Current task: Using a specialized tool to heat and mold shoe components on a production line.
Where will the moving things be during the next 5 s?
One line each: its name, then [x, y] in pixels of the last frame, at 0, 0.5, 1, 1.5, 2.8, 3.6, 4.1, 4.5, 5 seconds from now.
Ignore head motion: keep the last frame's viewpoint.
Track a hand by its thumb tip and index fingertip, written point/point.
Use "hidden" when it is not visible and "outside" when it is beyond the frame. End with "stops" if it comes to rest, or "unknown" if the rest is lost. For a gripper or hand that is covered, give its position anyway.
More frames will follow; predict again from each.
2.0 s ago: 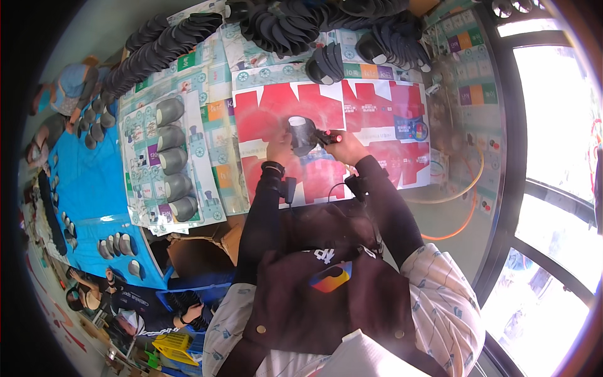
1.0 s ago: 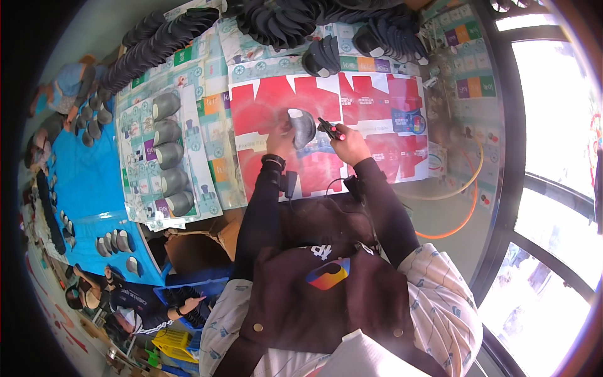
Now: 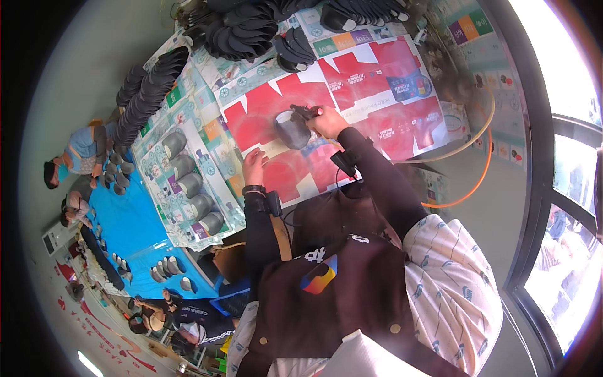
black spray gun with hoses: [306, 112] [305, 114] [302, 122] [307, 133] [341, 134] [368, 153] [385, 144] [348, 124] [305, 140]
dark curved shoe piece: [292, 130] [292, 130] [292, 130] [292, 130] [155, 163] stops
dark curved shoe piece: hidden hidden hidden hidden hidden [295, 52] [288, 84] [251, 155] [287, 147]
left hand: [261, 149]/[260, 145] [259, 153]/[260, 149] [258, 154]/[260, 151] [265, 139]/[266, 140] [155, 169]/[153, 170] [283, 53]/[276, 29] [280, 85]/[273, 76] [244, 159]/[238, 157] [277, 146]/[272, 147]
right hand: [309, 123]/[313, 123] [311, 125]/[316, 129] [312, 131]/[318, 134] [316, 136]/[316, 134] [342, 145]/[339, 135] [364, 164]/[368, 150] [384, 153]/[382, 142] [354, 136]/[353, 125] [314, 149]/[311, 142]

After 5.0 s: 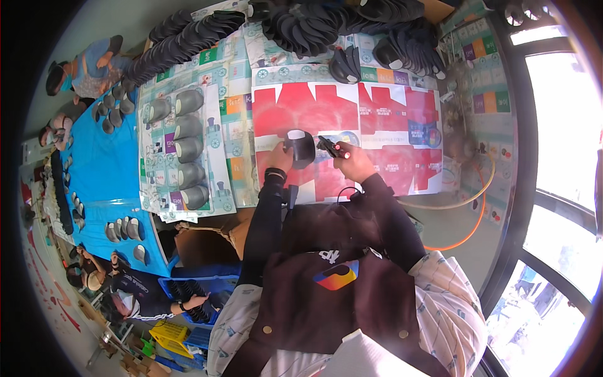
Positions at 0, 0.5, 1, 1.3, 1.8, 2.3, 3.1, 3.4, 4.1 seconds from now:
black spray gun with hoses: [331, 147] [319, 151] [322, 144] [325, 154] [323, 151] [319, 165] [324, 158] [322, 141] [326, 143]
left hand: [291, 145]/[285, 143] [290, 149]/[288, 148] [293, 149]/[290, 144] [293, 147]/[290, 143] [290, 148]/[290, 146] [289, 148]/[289, 146] [296, 149]/[289, 145] [290, 149]/[284, 144] [264, 151]/[265, 152]
right hand: [336, 157]/[334, 151] [322, 154]/[323, 150] [327, 151]/[328, 148] [332, 157]/[333, 155] [327, 158]/[327, 155] [325, 168]/[324, 163] [327, 164]/[324, 161] [324, 150]/[324, 149] [326, 152]/[329, 155]

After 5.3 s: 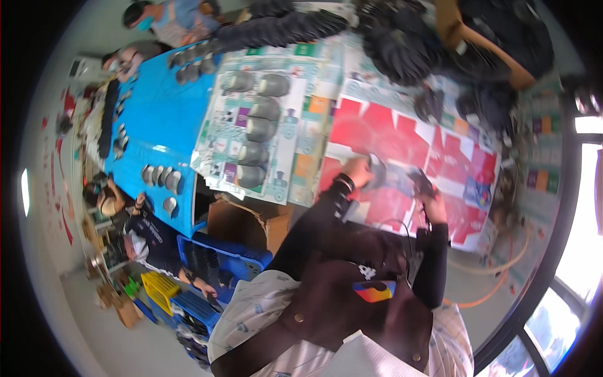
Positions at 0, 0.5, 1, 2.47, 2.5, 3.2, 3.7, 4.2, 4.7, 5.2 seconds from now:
black spray gun with hoses: [422, 183] [432, 186] [429, 197] [434, 206] [432, 205] [373, 200] [364, 190] [372, 194] [371, 203] [370, 203]
dark curved shoe piece: [373, 172] [241, 100] stops
dark curved shoe piece: hidden hidden hidden [361, 197] [359, 200] [351, 187] stops
left hand: [372, 171]/[365, 169] [236, 109]/[231, 110] [242, 110]/[238, 106] [346, 185]/[344, 179] [345, 187]/[343, 181] [342, 177]/[341, 167] [344, 178]/[343, 176] [348, 181]/[348, 177] [348, 180]/[349, 176] [344, 178]/[343, 173]
right hand: [420, 193]/[420, 185] [430, 196]/[427, 188] [425, 206]/[423, 196] [429, 216]/[431, 204] [427, 216]/[430, 203] [378, 207]/[378, 201] [368, 195]/[370, 193] [375, 199]/[377, 194] [375, 207]/[377, 201] [370, 209]/[373, 199]

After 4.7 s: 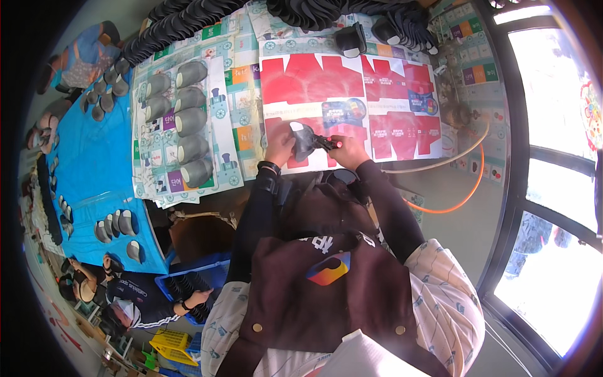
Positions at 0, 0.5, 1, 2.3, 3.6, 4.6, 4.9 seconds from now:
black spray gun with hoses: [326, 143] [326, 144] [322, 154] [311, 129] [313, 148] [364, 125] [376, 132]
dark curved shoe piece: [302, 139] [300, 141] [302, 141] [294, 140] [294, 140] [155, 144] [162, 130]
left hand: [293, 136]/[292, 133] [288, 138]/[285, 135] [291, 138]/[286, 135] [265, 141]/[263, 139] [271, 141]/[270, 143] [147, 156]/[146, 156] [159, 139]/[162, 137]
right hand: [332, 145]/[331, 140] [328, 149]/[326, 140] [330, 156]/[325, 148] [316, 134]/[314, 130] [320, 149]/[314, 142] [369, 134]/[362, 129] [378, 141]/[373, 134]

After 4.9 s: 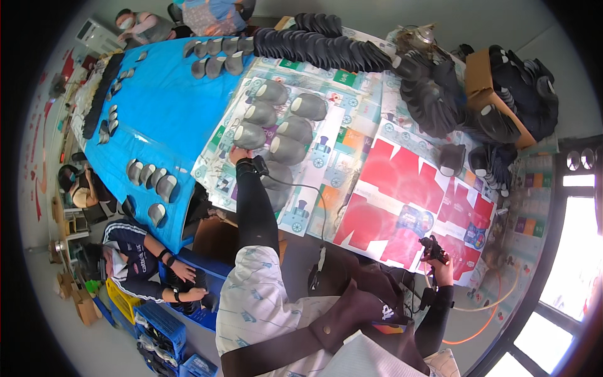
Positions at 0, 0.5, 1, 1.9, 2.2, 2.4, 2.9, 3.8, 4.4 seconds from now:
black spray gun with hoses: [433, 250] [442, 246] [462, 269] [448, 249] [449, 250] [447, 252] [436, 245] [440, 248] [437, 251]
dark curved shoe piece: [451, 159] [451, 159] [439, 154] [400, 224] [388, 224] [401, 228] [412, 234] stops
left hand: [241, 140]/[243, 139] [412, 157]/[414, 144] [432, 150]/[428, 144] [392, 222]/[390, 213] [383, 222]/[380, 212] [392, 225]/[387, 217] [406, 230]/[400, 222] stops
right hand: [431, 258]/[430, 250] [439, 255]/[440, 246] [458, 273]/[458, 265] [446, 255]/[444, 247] [446, 259]/[448, 250] [445, 262]/[445, 251] [438, 251]/[437, 244] [443, 251]/[443, 249] [439, 254]/[438, 249]

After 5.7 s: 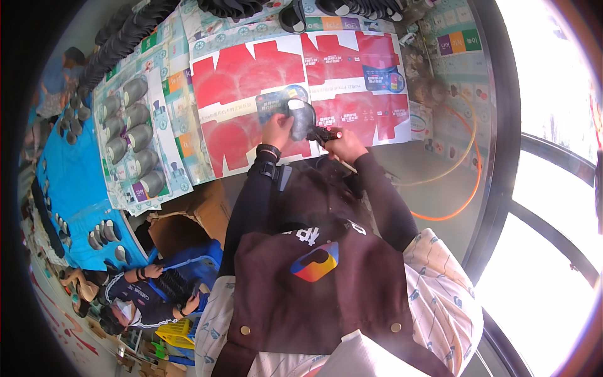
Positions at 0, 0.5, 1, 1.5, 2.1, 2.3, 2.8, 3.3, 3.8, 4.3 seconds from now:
black spray gun with hoses: [323, 135] [317, 109] [325, 106] [322, 109] [322, 126] [334, 110] [354, 99] [329, 101] [350, 107] [409, 140]
dark curved shoe piece: [301, 119] [293, 120] [293, 120] [293, 120] [292, 119] [293, 117] [145, 140] [137, 169] [123, 166] [123, 166]
left hand: [291, 116]/[284, 115] [262, 120]/[257, 119] [245, 123]/[244, 125] [246, 121]/[245, 122] [270, 119]/[265, 121] [274, 123]/[268, 123] [147, 160]/[145, 159] [138, 183]/[134, 182] [193, 68]/[181, 59] [287, 8]/[288, 3]
right hand: [327, 142]/[326, 136] [321, 115]/[317, 111] [326, 116]/[325, 116] [325, 118]/[323, 118] [330, 129]/[326, 126] [335, 119]/[331, 110] [357, 109]/[350, 102] [325, 112]/[321, 105] [345, 118]/[345, 107] [407, 150]/[405, 141]

